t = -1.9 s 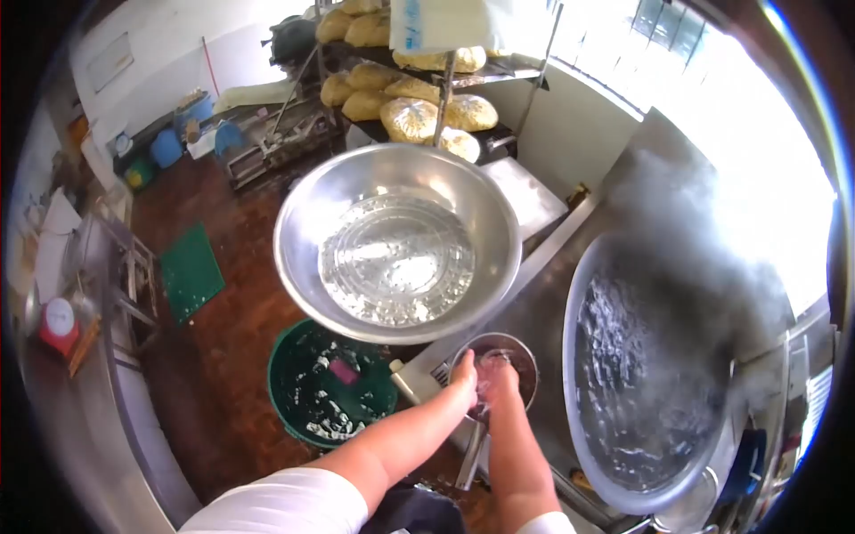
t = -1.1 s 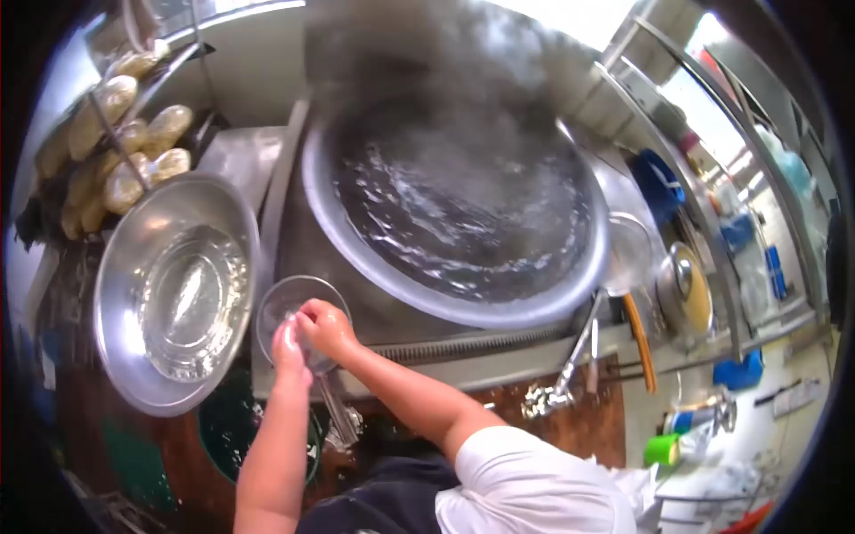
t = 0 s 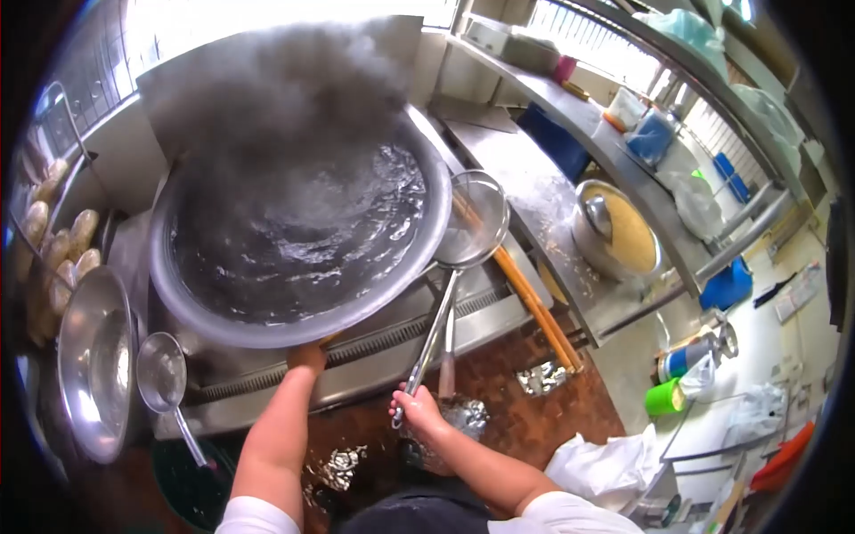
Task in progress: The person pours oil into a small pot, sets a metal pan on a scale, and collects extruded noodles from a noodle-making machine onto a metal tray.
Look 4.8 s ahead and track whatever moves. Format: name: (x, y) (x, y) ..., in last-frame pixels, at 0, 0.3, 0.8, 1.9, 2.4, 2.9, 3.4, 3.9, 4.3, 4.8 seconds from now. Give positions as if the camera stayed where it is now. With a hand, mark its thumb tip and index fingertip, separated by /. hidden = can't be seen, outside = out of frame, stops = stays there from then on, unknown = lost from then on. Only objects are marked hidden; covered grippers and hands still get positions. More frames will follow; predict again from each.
small metal saucepan dipper: (163, 375) (163, 375) (163, 375) (163, 375) (163, 375) (163, 375) (160, 372) (226, 319) (631, 203) (664, 191)
mesh strainer with steel handle: (458, 260) (479, 247) (485, 261) stops
mesh strainer with wooden handle: (381, 304) (417, 284) (487, 275) (471, 279) stops
left hand: (323, 347)/(315, 331) (347, 357)/(334, 342) (486, 400)/(471, 391) (326, 441)/(319, 432) (141, 403)/(163, 394) (164, 366)/(167, 366) (185, 496)/(192, 497) (230, 485)/(238, 489) (310, 496)/(311, 501) (308, 501)/(310, 510)
right hand: (395, 392)/(399, 389) (463, 389)/(463, 382) (504, 379)/(506, 383) (452, 364)/(457, 367) (160, 410)/(160, 404) (182, 390)/(186, 389) (180, 422)/(188, 418) (265, 427)/(277, 417) (656, 237)/(644, 243) (681, 184)/(680, 190)

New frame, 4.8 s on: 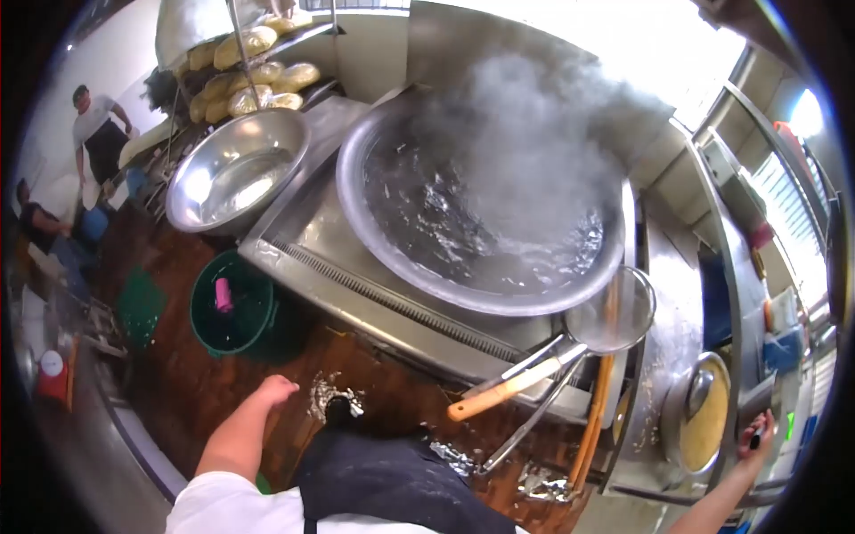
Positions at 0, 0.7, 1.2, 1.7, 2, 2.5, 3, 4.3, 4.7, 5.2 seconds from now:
small metal saucepan dipper: (756, 405) hidden hidden (760, 387) (760, 387) (760, 387) (760, 387) (760, 387) (760, 387) hidden
left hand: (299, 389)/(292, 395) (266, 378)/(263, 381) (235, 324)/(237, 325) (271, 307)/(277, 300) (288, 263)/(296, 259) (299, 205)/(308, 204) (295, 190)/(302, 190) (290, 181)/(297, 180) (287, 181)/(294, 179) (247, 223)/(253, 219)
right hand: (772, 409)/(767, 414) (717, 489)/(718, 484) (520, 440)/(546, 434) (348, 352)/(355, 349) (316, 271)/(325, 273) (300, 234)/(310, 239) (298, 207)/(306, 209) (298, 181)/(305, 182) (293, 188)/(299, 189) (271, 240)/(276, 241)

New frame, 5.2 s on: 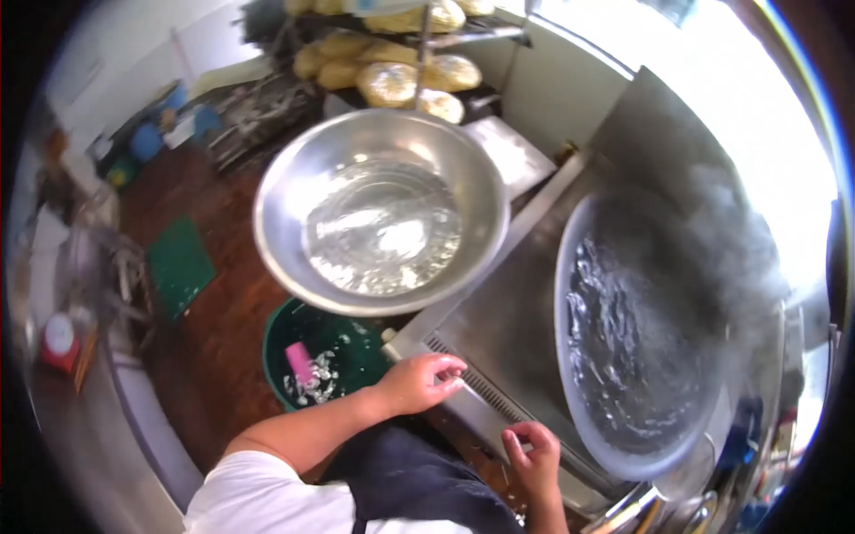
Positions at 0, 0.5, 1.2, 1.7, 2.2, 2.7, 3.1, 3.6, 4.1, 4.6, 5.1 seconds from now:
left hand: (461, 386)/(463, 370) (359, 484)/(358, 463) (132, 389)/(135, 379) (116, 301)/(120, 294) (101, 233)/(103, 232) (103, 170)/(105, 169) (100, 161)/(101, 164) (106, 131)/(108, 132) (125, 114)/(127, 114) (159, 73)/(162, 71) (184, 61)/(187, 61)
right hand: (509, 434)/(513, 435) (438, 470)/(441, 469) (158, 395)/(165, 386) (154, 300)/(164, 295) (161, 204)/(166, 203) (179, 188)/(181, 192) (144, 143)/(148, 145) (137, 134)/(141, 135) (139, 102)/(142, 103) (180, 76)/(183, 76) (197, 86)/(196, 92)

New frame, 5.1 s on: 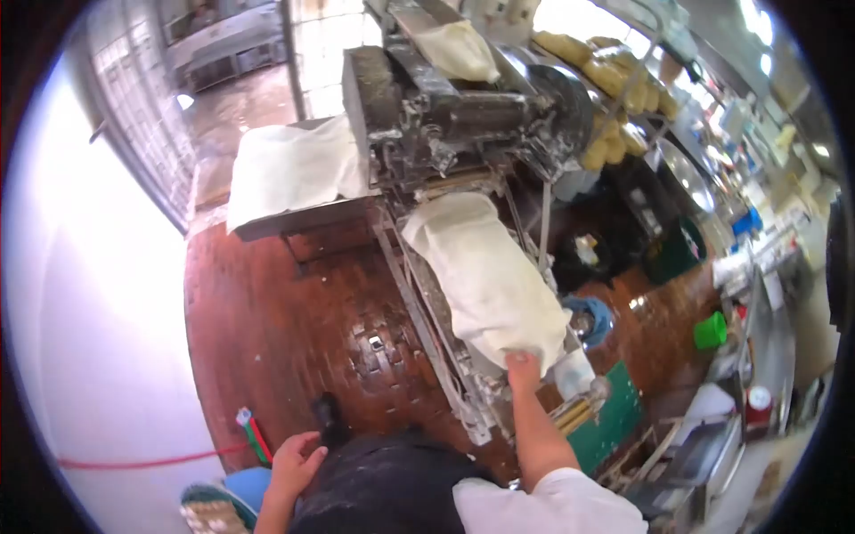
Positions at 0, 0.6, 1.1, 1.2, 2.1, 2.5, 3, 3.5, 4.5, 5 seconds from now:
cream cloth cover: (486, 280) (489, 272) (501, 241) (495, 212) (296, 151) (302, 74) (390, 81) (386, 100) hidden hidden
long metal tray of noodles: hidden hidden (511, 308) (511, 308) (511, 308) (511, 308) (511, 308) (511, 308) (511, 308) (486, 283)
left hand: (324, 452)/(315, 437) (321, 297)/(323, 285) (380, 283)/(395, 247) (399, 262)/(412, 217) (289, 106)/(294, 101) (306, 38)/(309, 39) (369, 66)/(374, 65) (360, 93)/(367, 92) (389, 260)/(382, 264) (423, 229)/(424, 244)
right hand: (509, 356)/(523, 357) (536, 356)/(548, 354) (535, 286)/(543, 279) (509, 241)/(518, 232) (372, 323)/(387, 327) (377, 298)/(384, 301) (375, 249)/(377, 257) (356, 274)/(365, 280) (480, 399)/(479, 400) (575, 310)/(575, 317)

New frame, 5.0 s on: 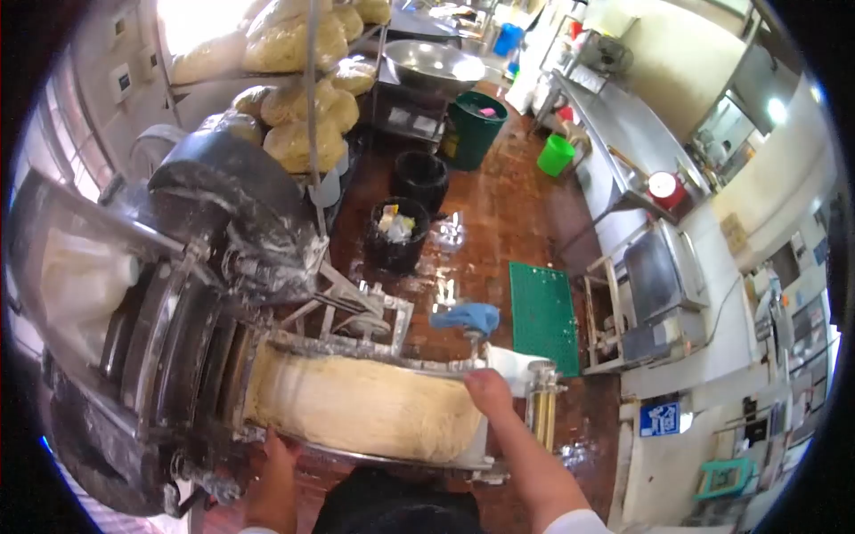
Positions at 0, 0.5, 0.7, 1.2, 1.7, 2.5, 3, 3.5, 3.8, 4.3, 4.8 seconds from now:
long metal tray of noodles: (361, 407) (360, 411) (367, 416) (436, 454) (515, 473) (590, 421) (584, 324) (557, 229) (536, 169) (514, 101) (504, 76)
left hand: (266, 425)/(282, 429) (260, 421)/(271, 418) (263, 427)/(272, 429) (349, 471)/(354, 460) (437, 501)/(438, 494) (572, 474)/(561, 460) (567, 371)/(558, 362) (549, 269)/(539, 264) (523, 186)/(516, 183) (514, 97)/(505, 97) (507, 70)/(502, 70)
right hand: (467, 381)/(471, 378) (415, 370)/(435, 380) (427, 378)/(451, 386) (536, 451)/(545, 456) (625, 472)/(619, 478) (668, 378)/(663, 386) (648, 274)/(645, 286) (598, 177)/(597, 188) (579, 136)/(582, 149) (552, 94)/(556, 103) (543, 73)/(548, 79)

